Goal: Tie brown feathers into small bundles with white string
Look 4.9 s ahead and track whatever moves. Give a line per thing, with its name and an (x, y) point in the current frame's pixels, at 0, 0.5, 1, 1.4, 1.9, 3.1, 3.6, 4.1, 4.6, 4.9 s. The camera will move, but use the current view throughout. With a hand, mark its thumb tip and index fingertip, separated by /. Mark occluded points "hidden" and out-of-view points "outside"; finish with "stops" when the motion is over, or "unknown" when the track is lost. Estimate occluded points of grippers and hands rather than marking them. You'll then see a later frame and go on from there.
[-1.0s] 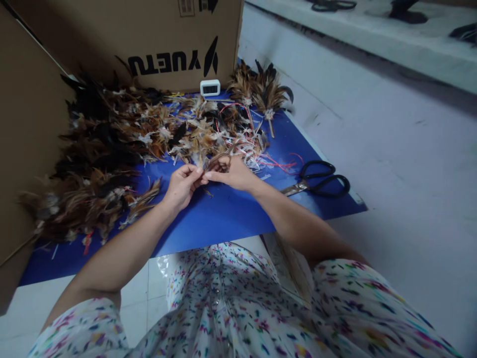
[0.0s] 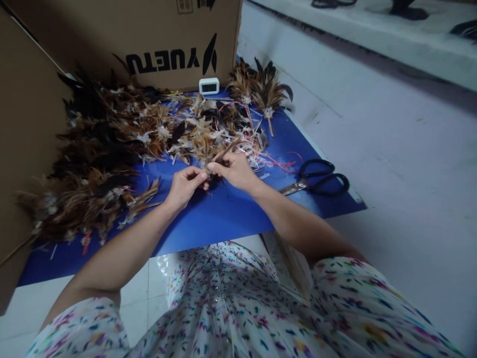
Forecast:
small brown feather bundle: (206, 156) (206, 156) (208, 158) (209, 156) (207, 153) (209, 152) (209, 153) (188, 145) (188, 146) (194, 149)
left hand: (210, 174)/(205, 179) (211, 174)/(207, 180) (209, 175)/(206, 180) (212, 176)/(211, 180) (212, 178)/(208, 180) (207, 174)/(206, 180) (210, 177)/(207, 179) (193, 160)/(189, 163) (192, 159)/(189, 163) (197, 162)/(194, 165)
right hand: (204, 165)/(210, 167) (205, 168)/(212, 172) (202, 170)/(216, 176) (203, 168)/(215, 175) (202, 169)/(211, 174) (202, 172)/(211, 176) (204, 170)/(217, 173) (214, 169)/(220, 172) (219, 169)/(221, 170) (219, 165)/(217, 161)

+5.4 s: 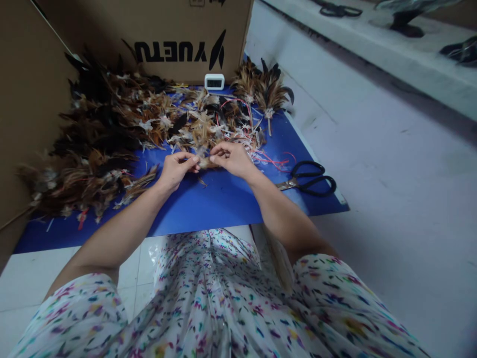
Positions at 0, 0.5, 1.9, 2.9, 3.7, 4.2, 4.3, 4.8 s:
small brown feather bundle: (203, 151) (85, 111) (143, 99) (207, 155) (206, 152) (206, 153) (206, 153) (203, 144)
left hand: (202, 156)/(197, 159) (90, 117)/(90, 115) (150, 127)/(148, 131) (206, 167)/(199, 170) (205, 167)/(198, 169) (206, 167)/(198, 171) (206, 168)/(199, 172) (202, 161)/(195, 164)
right hand: (211, 158)/(211, 156) (214, 164)/(209, 163) (211, 161)/(211, 163) (210, 168)/(210, 169) (206, 165)/(212, 168) (206, 167)/(211, 169) (206, 167)/(211, 169) (212, 152)/(212, 155)

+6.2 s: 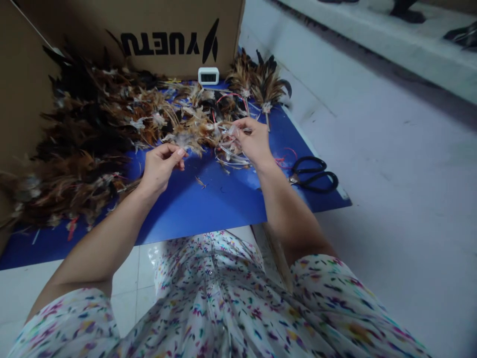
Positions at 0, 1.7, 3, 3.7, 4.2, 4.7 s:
small brown feather bundle: (188, 133) (191, 133) (195, 136) (201, 145) (208, 154) (204, 150)
left hand: (189, 148)/(182, 156) (189, 151)/(184, 156) (197, 159)/(190, 161) (203, 164)/(196, 168) (207, 172)/(200, 175) (203, 168)/(196, 169)

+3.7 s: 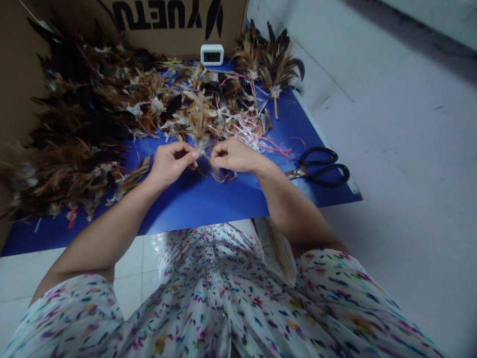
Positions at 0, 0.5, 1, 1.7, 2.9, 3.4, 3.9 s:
small brown feather bundle: (201, 133) (210, 143) (205, 139) (191, 122) (202, 129) stops
left hand: (203, 153)/(197, 158) (208, 162)/(201, 166) (203, 158)/(196, 159) (190, 140)/(184, 147) (202, 150)/(194, 157) stops
right hand: (213, 162)/(213, 165) (213, 164)/(216, 167) (215, 164)/(216, 168) (219, 150)/(215, 151) (199, 141)/(210, 150) (201, 141)/(213, 150) (203, 142)/(210, 150)

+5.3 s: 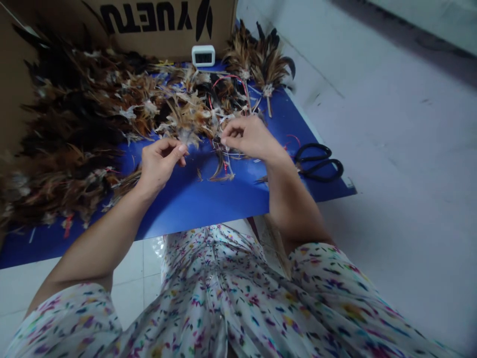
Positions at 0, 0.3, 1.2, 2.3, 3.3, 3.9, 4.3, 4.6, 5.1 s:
small brown feather bundle: (190, 127) (189, 128) (190, 127) (189, 125) (192, 125) (201, 144) (199, 141) stops
left hand: (189, 145)/(185, 152) (188, 144)/(184, 151) (192, 148)/(185, 154) (192, 150)/(189, 154) (193, 151)/(188, 154) (196, 161)/(194, 164) (191, 155)/(190, 161) stops
right hand: (222, 141)/(222, 142) (229, 165)/(216, 168) (215, 126)/(222, 118) (201, 151)/(202, 149) (203, 131)/(212, 138) (192, 142)/(203, 147) (190, 149)/(200, 149) (192, 148)/(203, 152) (196, 152)/(206, 156)

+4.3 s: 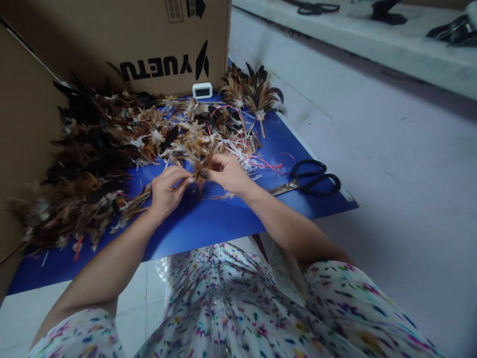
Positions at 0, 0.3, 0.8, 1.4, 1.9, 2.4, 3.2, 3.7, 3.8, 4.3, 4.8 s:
small brown feather bundle: (200, 165) (200, 165) (199, 165) (200, 167) (201, 168) (187, 150) (184, 149) (186, 153) (187, 152) (196, 157) (196, 157)
thin brown feather with white end: (221, 197) (221, 197) (221, 197) (221, 197) (221, 197) (221, 197) (218, 199) (195, 172) (195, 169) hidden hidden
left hand: (193, 177)/(193, 182) (194, 177)/(193, 183) (191, 177)/(192, 182) (194, 180)/(193, 185) (196, 180)/(193, 186) (187, 168)/(184, 172) (184, 165)/(181, 168) (190, 171)/(187, 175) (191, 172)/(189, 175) (197, 175)/(193, 181) (196, 174)/(193, 180)
right hand: (192, 174)/(201, 172) (193, 173)/(204, 174) (197, 175)/(206, 178) (193, 178)/(204, 178) (194, 178)/(206, 178) (206, 168)/(209, 166) (228, 196)/(228, 199) (200, 168)/(210, 166) (200, 165)/(210, 164) (197, 165)/(208, 165) (196, 167)/(207, 167)

